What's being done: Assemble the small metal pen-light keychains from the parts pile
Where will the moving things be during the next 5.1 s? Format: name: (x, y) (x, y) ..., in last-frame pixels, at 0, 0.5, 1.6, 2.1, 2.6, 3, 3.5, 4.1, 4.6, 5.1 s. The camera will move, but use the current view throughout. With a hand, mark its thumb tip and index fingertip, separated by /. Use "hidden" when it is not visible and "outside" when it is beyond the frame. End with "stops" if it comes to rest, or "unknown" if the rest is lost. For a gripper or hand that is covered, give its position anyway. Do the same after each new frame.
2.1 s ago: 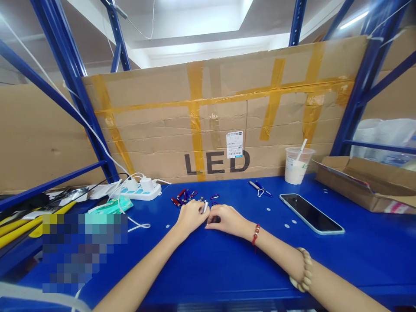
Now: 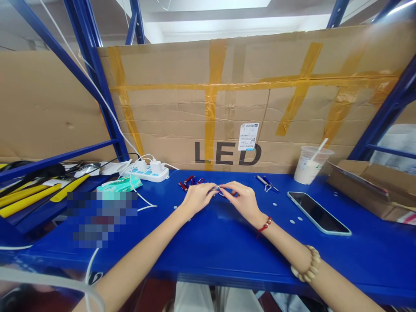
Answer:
silver metal pen-light barrel: (214, 189) (214, 189) (214, 190) (196, 178) (199, 181) (201, 184) (204, 187) (202, 181) (205, 183) (206, 187)
left hand: (217, 190)/(217, 190) (216, 190)/(217, 189) (215, 192)/(219, 192) (201, 180)/(198, 182) (202, 196)/(204, 190) (202, 196)/(206, 187) (202, 196)/(206, 187) (218, 187)/(207, 182) (224, 188)/(209, 186) (207, 171)/(210, 186)

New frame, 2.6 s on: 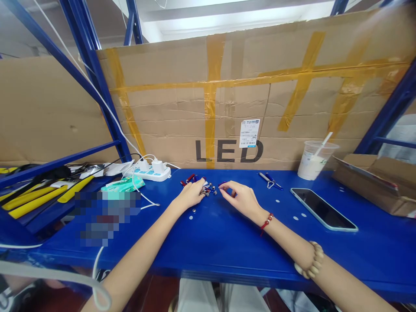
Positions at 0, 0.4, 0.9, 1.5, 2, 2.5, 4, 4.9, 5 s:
silver metal pen-light barrel: (200, 180) (203, 182) (205, 185) (203, 179) (206, 181) (207, 185) hidden (199, 183) (200, 182)
left hand: (204, 194)/(205, 188) (204, 194)/(208, 185) (203, 194)/(208, 185) (219, 185)/(209, 180) (225, 186)/(210, 184) (208, 169)/(211, 184) (192, 161)/(190, 173) (200, 198)/(200, 191) (200, 198)/(201, 190)
right hand: (222, 190)/(219, 190) (221, 191)/(219, 191) (221, 192)/(218, 192) (221, 190)/(218, 181) (222, 189)/(219, 188) (224, 182)/(223, 184) (224, 188)/(218, 184) (223, 190)/(217, 189) (222, 190)/(217, 190)

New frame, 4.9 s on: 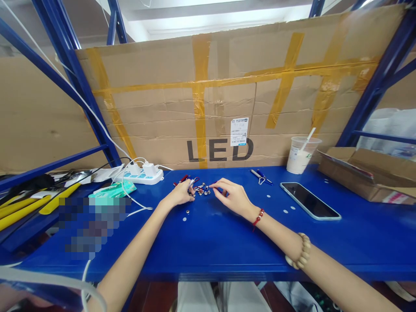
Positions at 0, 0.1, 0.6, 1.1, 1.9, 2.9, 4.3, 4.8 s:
left hand: (194, 199)/(193, 192) (194, 199)/(194, 191) (190, 194)/(194, 188) (192, 196)/(196, 188) (193, 196)/(194, 188) (191, 198)/(194, 188) (191, 199)/(191, 188) (202, 197)/(199, 187)

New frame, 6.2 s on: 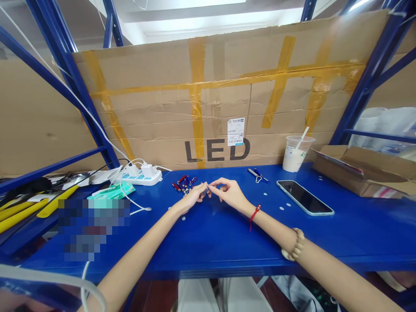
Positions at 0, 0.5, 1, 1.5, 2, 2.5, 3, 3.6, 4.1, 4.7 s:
silver metal pen-light barrel: (205, 187) (203, 191) (190, 181) (188, 181) (196, 183) (204, 190) stops
left hand: (210, 180)/(209, 194) (209, 179)/(208, 192) (188, 170)/(192, 177) (187, 172)/(192, 177) (197, 173)/(200, 184) (208, 176)/(208, 187) (214, 181)/(212, 188) (215, 187)/(207, 189) (215, 193)/(208, 195) (215, 190)/(215, 186)
right hand: (209, 186)/(210, 188) (210, 190)/(207, 188) (217, 192)/(214, 190) (211, 198)/(205, 189) (211, 197)/(210, 198) (216, 185)/(215, 186) (215, 181)/(213, 181) (215, 185)/(214, 186) (214, 190)/(214, 193) (213, 187)/(213, 190)

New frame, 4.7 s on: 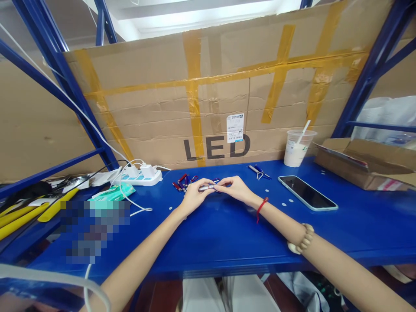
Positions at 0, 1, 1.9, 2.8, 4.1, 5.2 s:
silver metal pen-light barrel: (207, 187) (181, 164) (204, 182) (212, 187) (216, 193) (213, 190)
small metal pen-light end cap: (214, 186) (205, 178) (210, 183) (217, 185) (220, 191) (219, 188)
left hand: (215, 189)/(215, 184) (184, 161)/(187, 160) (208, 181)/(208, 179) (217, 189)/(217, 189) (217, 194)/(222, 193) (216, 191)/(221, 189)
right hand: (214, 186)/(214, 188) (204, 179)/(206, 181) (210, 182)/(215, 183) (219, 183)/(218, 184) (217, 194)/(223, 197) (220, 188)/(221, 188)

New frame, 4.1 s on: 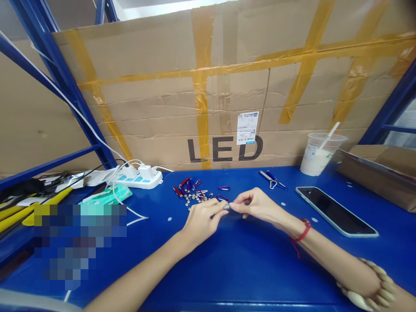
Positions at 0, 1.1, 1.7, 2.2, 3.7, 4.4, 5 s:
right hand: (226, 209)/(231, 212) (230, 201)/(229, 201) (232, 202)/(231, 202) (227, 204)/(230, 208) (227, 206)/(230, 210) (226, 199)/(228, 197) (227, 205)/(229, 207)

